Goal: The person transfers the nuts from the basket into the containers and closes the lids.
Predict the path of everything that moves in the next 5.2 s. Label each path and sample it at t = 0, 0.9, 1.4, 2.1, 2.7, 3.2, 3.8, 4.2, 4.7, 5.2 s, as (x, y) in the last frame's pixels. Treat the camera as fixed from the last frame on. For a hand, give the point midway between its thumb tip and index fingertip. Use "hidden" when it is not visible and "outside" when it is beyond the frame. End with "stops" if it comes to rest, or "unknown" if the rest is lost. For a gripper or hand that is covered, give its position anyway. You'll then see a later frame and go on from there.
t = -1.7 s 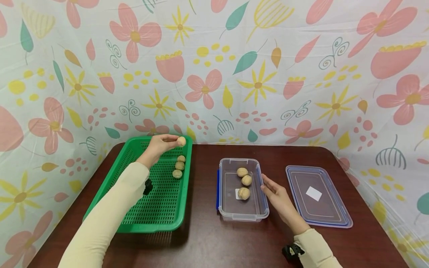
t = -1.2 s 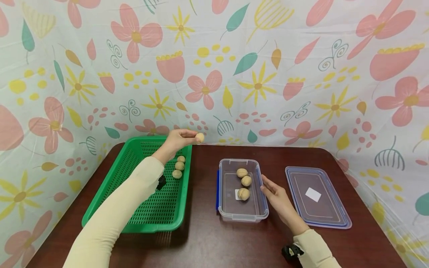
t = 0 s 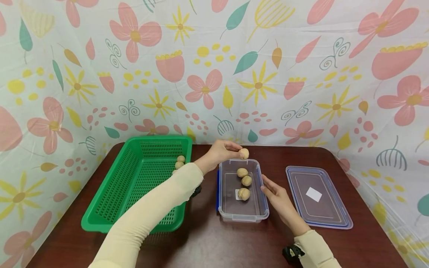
walnut: (244, 153) (252, 180) (253, 187) stops
left hand: (250, 152) (260, 177) (261, 180) (254, 159) (230, 137) (202, 134) (186, 147) (184, 157) (186, 163) (186, 164)

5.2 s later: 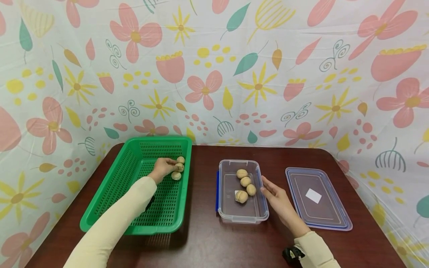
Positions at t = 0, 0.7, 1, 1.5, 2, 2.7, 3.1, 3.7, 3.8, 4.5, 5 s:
walnut: (180, 167) (178, 160) (179, 155) (181, 147) (197, 141) (224, 143) (235, 150) (245, 168) (246, 171) (251, 189) (254, 213)
left hand: (186, 165) (184, 157) (185, 152) (188, 144) (204, 139) (230, 141) (241, 147) (252, 165) (253, 168) (258, 186) (254, 175)

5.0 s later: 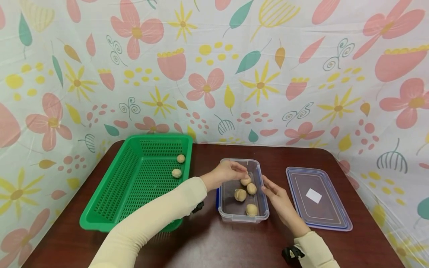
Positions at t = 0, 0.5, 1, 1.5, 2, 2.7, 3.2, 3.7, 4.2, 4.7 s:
walnut: (181, 159) (181, 159) (181, 159) (181, 159) (181, 159) (180, 162) (179, 155) (180, 147) (192, 140) (208, 140)
left hand: (255, 174) (233, 146) (202, 136) (190, 140) (187, 150) (189, 157) (187, 151) (188, 143) (200, 137) (216, 137)

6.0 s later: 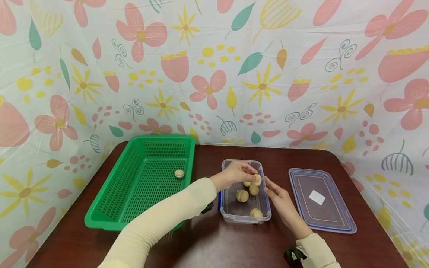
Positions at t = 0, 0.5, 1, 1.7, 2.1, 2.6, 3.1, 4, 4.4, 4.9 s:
walnut: (256, 179) (257, 195) (255, 199) stops
walnut: (179, 173) (179, 173) (179, 173) (179, 173) (179, 173) (179, 173) (179, 173) (180, 171) (179, 163) (183, 152)
left hand: (266, 177) (268, 186) (261, 172) (228, 146) (205, 141) (189, 153) (185, 165) (187, 169) (186, 162) (189, 151)

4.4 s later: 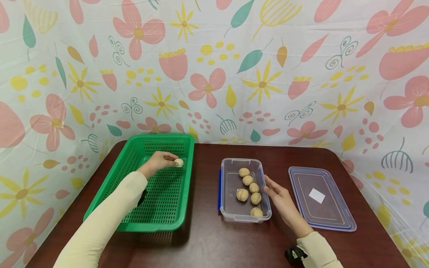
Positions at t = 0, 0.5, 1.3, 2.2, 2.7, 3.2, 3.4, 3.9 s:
walnut: (178, 162) (183, 152) (209, 141) (245, 147) (253, 161) (254, 169) (253, 176) (253, 176)
left hand: (185, 161) (189, 150) (215, 139) (252, 146) (261, 160) (261, 167) (261, 166) (265, 163)

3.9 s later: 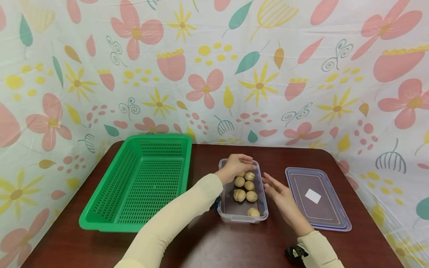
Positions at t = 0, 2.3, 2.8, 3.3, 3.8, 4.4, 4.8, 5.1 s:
clear plastic lid with blue rim: (317, 197) (317, 197) (315, 191) (301, 178) (278, 169) (248, 167) (240, 160) (243, 155)
left hand: (262, 163) (312, 208) (311, 202) (297, 190) (273, 182) (243, 180) (229, 176) (228, 168)

